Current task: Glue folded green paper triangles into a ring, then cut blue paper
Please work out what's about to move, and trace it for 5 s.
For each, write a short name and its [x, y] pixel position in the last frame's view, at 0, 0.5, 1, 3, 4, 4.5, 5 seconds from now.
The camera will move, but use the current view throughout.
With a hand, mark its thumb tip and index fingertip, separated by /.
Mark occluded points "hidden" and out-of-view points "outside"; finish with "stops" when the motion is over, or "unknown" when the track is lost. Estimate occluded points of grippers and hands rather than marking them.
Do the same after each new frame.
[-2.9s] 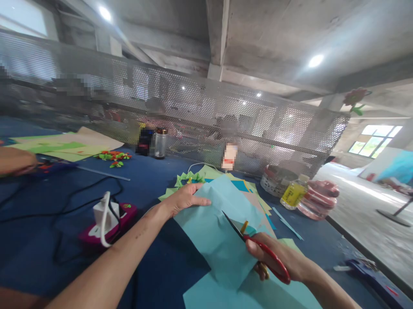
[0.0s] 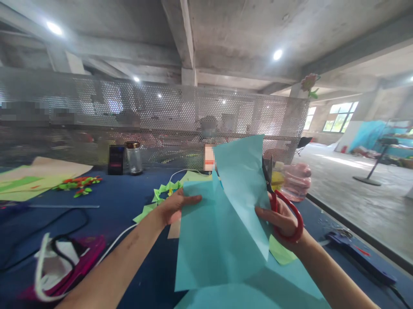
red-handled scissors: [275, 199] [263, 201] [257, 199] [255, 200] [249, 205] [253, 200] [251, 201]
light blue paper sheet: [226, 215] [203, 224] [206, 215] [198, 209] [201, 206] [212, 197] [213, 199]
left hand: [202, 195]/[204, 191] [165, 173]/[199, 181] [198, 195]/[197, 192] [168, 175]/[197, 188] [185, 198]/[183, 196] [179, 180]/[183, 188] [191, 184]/[190, 187]
right hand: [257, 208]/[247, 199] [246, 206]/[247, 205] [240, 208]/[248, 210] [241, 207]/[247, 207] [240, 210]/[242, 205] [241, 206]/[248, 208] [237, 209]/[245, 210]

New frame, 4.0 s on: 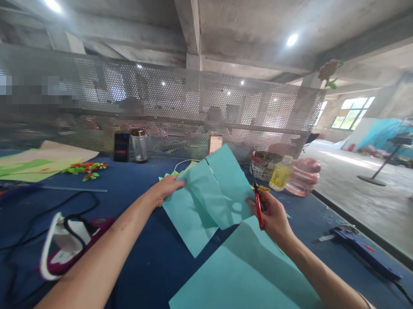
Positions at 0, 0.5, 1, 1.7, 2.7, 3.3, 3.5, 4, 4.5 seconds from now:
red-handled scissors: [257, 197] [261, 193] [260, 193] [268, 191] [239, 221] [249, 218] [249, 217] [250, 220] [249, 220]
light blue paper sheet: [208, 196] [219, 187] [220, 189] [225, 181] [190, 169] [199, 171] stops
left hand: [191, 187]/[189, 185] [187, 168]/[190, 178] [198, 173]/[197, 176] [218, 196]/[216, 189] [196, 176]/[197, 167] [206, 180]/[207, 173] stops
right hand: [247, 202]/[249, 197] [248, 198]/[255, 201] [245, 201]/[253, 202] [252, 195]/[258, 198] [241, 212]/[229, 239] [243, 218]/[237, 230] [246, 218]/[243, 233] [246, 217]/[239, 234] [239, 218]/[237, 235]

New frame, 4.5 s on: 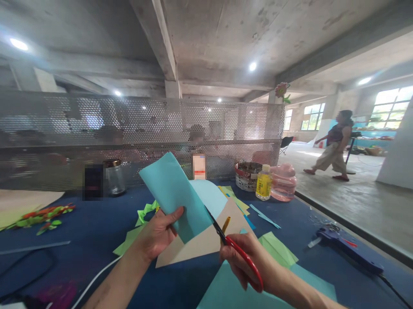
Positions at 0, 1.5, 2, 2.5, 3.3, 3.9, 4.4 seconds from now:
light blue paper sheet: [176, 196] [185, 198] [188, 210] [190, 212] [188, 213] [191, 217] [186, 214]
left hand: [186, 208]/[187, 198] [187, 208]/[189, 204] [190, 216]/[192, 211] [192, 219]/[193, 213] [191, 220]/[194, 215] [193, 224]/[195, 219] [189, 222]/[191, 210]
right hand: [219, 245]/[223, 265] [219, 244]/[229, 261] [219, 253]/[234, 268] [222, 251]/[233, 271] [221, 246]/[228, 266] [221, 248]/[232, 264] [224, 242]/[227, 275]

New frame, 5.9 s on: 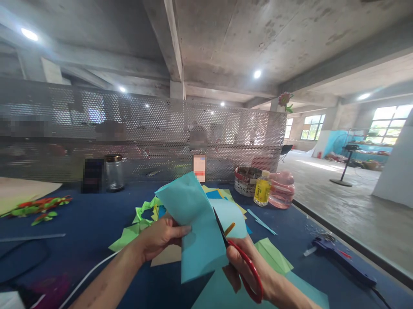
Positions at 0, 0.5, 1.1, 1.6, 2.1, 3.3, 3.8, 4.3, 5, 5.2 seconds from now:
red-handled scissors: [232, 247] [232, 246] [232, 247] [233, 246] [233, 243] [277, 202] [280, 199] [244, 217] [257, 229] [260, 234]
light blue paper sheet: [196, 221] [196, 222] [196, 222] [199, 228] [197, 230] [290, 210] [301, 203] [248, 230] [209, 212] [209, 212]
light blue paper strip: [230, 216] [220, 212] [218, 212] [221, 211] hidden hidden hidden [188, 197] [191, 232] [189, 231]
small green paper square: [274, 256] [274, 256] [274, 256] [274, 256] [274, 256] [274, 256] [274, 256] [274, 256] [274, 256] [277, 265]
right hand: [227, 246]/[235, 275] [227, 243]/[229, 271] [224, 244]/[228, 269] [226, 243]/[232, 267] [226, 236]/[231, 265] [264, 200]/[262, 199] [268, 197]/[265, 197] [243, 221]/[242, 223] [262, 246]/[260, 233] [270, 250]/[264, 239]

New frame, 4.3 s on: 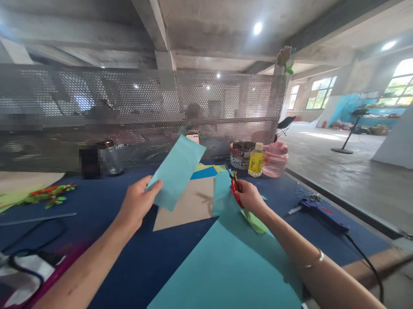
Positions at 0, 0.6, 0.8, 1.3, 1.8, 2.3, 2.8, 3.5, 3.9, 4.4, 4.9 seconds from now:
red-handled scissors: [235, 186] [247, 196] [250, 200] [253, 166] [195, 197] [196, 196] [198, 197] [209, 194] [213, 184] [212, 188] [214, 187]
light blue paper sheet: [223, 194] [189, 180] stops
light blue paper strip: [177, 172] [182, 201] [181, 201] [183, 199] [178, 186] [179, 192] [180, 190] [184, 194] [190, 184] stops
small green paper square: [256, 222] [256, 222] [260, 222] [225, 185] [159, 219] [162, 213] [161, 212] [162, 212] [165, 215] [159, 212] [158, 208]
left hand: [164, 179]/[164, 181] [173, 204]/[175, 202] [172, 204]/[173, 202] [173, 203]/[177, 200] [169, 199]/[175, 193] [171, 203]/[179, 195] [172, 202]/[179, 198] [168, 201]/[176, 194] [171, 203]/[180, 195] [172, 204]/[180, 194] [178, 206]/[187, 197]
right hand: [234, 190]/[233, 192] [251, 209]/[249, 199] [259, 212]/[254, 204] [240, 175]/[242, 173] [180, 205]/[188, 201] [183, 202]/[193, 198] [185, 202]/[193, 198] [196, 185]/[202, 195] [191, 193]/[207, 188] [191, 199]/[205, 193] [192, 195]/[208, 191]

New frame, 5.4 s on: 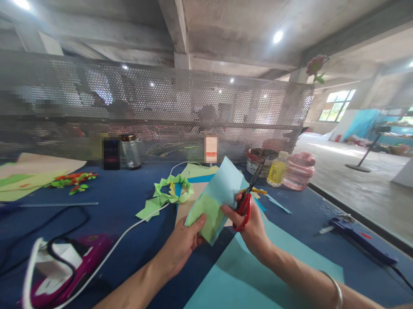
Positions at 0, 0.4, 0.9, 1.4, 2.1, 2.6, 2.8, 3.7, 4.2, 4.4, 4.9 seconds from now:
red-handled scissors: [247, 198] [247, 198] [247, 193] [227, 217] [231, 204] [229, 204] [229, 206] [232, 206] [228, 217] [224, 226] [236, 206]
light blue paper strip: [221, 189] [220, 188] [224, 202] [217, 241] [219, 251] [218, 246] [217, 246] [218, 248] [224, 254] [222, 260] [220, 241]
small green paper square: [206, 215] [206, 214] [179, 191] [194, 203] [199, 204] [201, 209] [202, 209] [200, 209] [202, 222] [197, 233] [189, 223]
left hand: [211, 212]/[215, 209] [212, 212]/[212, 209] [184, 194]/[182, 187] [194, 203]/[194, 194] [201, 204]/[192, 191] [203, 207]/[197, 198] [203, 208]/[197, 198] [202, 208]/[197, 203] [201, 222]/[201, 211] [202, 228]/[208, 221] [198, 224]/[201, 219]
right hand: [224, 205]/[237, 201] [226, 202]/[237, 201] [233, 200]/[239, 195] [225, 225]/[225, 223] [218, 208]/[223, 205] [219, 212]/[226, 212] [219, 213]/[225, 214] [216, 211]/[224, 213] [215, 224]/[220, 223] [215, 229]/[227, 231] [222, 206]/[224, 208]

